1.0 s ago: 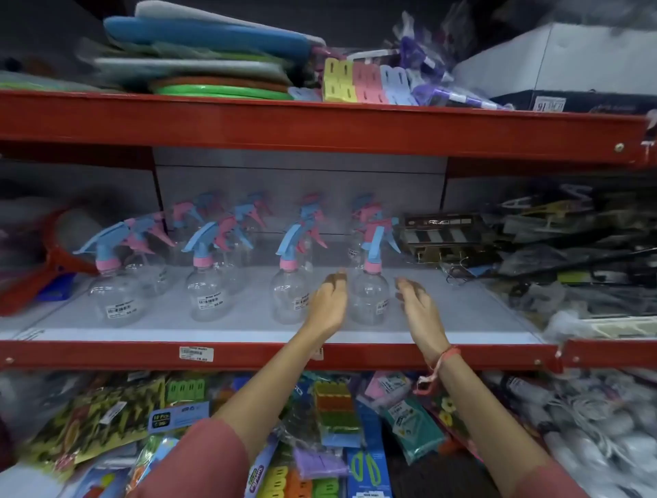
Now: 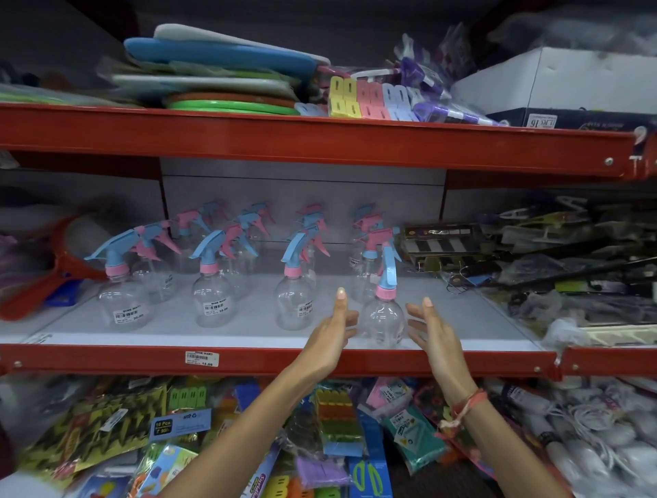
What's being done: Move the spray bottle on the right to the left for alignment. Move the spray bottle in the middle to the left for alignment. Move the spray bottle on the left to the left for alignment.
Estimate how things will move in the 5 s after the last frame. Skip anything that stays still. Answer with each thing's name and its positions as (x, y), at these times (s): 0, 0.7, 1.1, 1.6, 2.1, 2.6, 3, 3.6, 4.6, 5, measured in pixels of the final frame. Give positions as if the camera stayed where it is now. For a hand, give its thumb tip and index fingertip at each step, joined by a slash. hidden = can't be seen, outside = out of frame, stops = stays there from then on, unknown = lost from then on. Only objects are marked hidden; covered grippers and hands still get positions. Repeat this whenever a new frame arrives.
clear spray bottle with blue and pink trigger: (295, 286) (295, 286) (280, 299) (283, 302) stops
clear spray bottle with blue and pink trigger: (211, 283) (211, 283) (211, 283) (211, 283) (211, 283) (209, 287) (192, 301) stops
clear spray bottle with blue and pink trigger: (122, 286) (122, 286) (122, 286) (122, 286) (122, 286) (122, 286) (122, 286) (122, 286) (122, 286) (108, 299)
left hand: (344, 292)/(361, 312) (254, 259)/(273, 280) (226, 265)/(264, 293) (221, 276)/(267, 305) (141, 271)/(184, 283) (126, 262)/(189, 286) (97, 280)/(178, 307) (8, 287)/(100, 300) outside/(74, 299) outside/(71, 318)
right hand: (428, 301)/(402, 305) (325, 277)/(312, 299) (315, 283)/(299, 298) (319, 290)/(302, 301) (218, 283)/(208, 292) (217, 277)/(223, 285) (195, 294)/(188, 305) (133, 294)/(118, 301) (113, 285)/(130, 296) (105, 269)/(135, 278)

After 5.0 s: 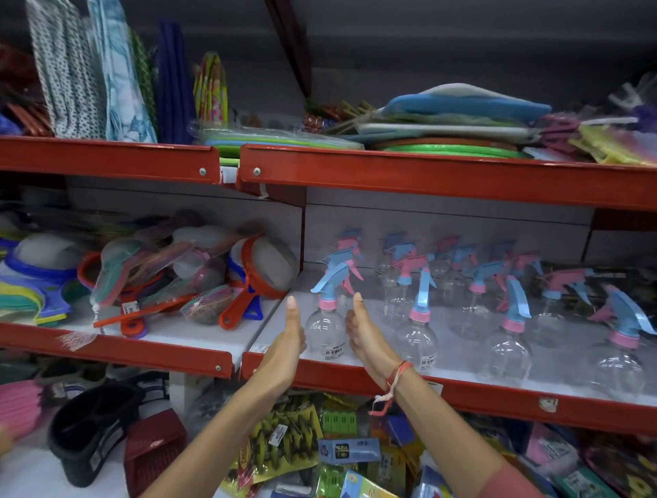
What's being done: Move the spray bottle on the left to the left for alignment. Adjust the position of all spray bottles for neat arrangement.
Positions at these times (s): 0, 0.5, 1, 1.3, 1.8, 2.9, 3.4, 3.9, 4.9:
clear spray bottle with blue and pink trigger: (509, 340) (509, 340) (509, 340) (509, 340) (509, 340) (509, 340) (514, 340) (515, 342) (528, 344)
left hand: (294, 296)/(321, 335) (285, 292)/(317, 325) (277, 296)/(303, 303) (358, 317)/(379, 336) (394, 311)/(399, 343) (445, 311)/(460, 321) (527, 311)/(516, 350) (529, 306)/(483, 329) (626, 343)/(650, 383)
right hand: (355, 293)/(349, 301) (365, 303)/(346, 319) (392, 311)/(358, 324) (492, 312)/(456, 319) (469, 305)/(429, 324) (572, 326)/(529, 341) (555, 310)/(506, 331) (578, 328)/(524, 344) outside/(602, 340)

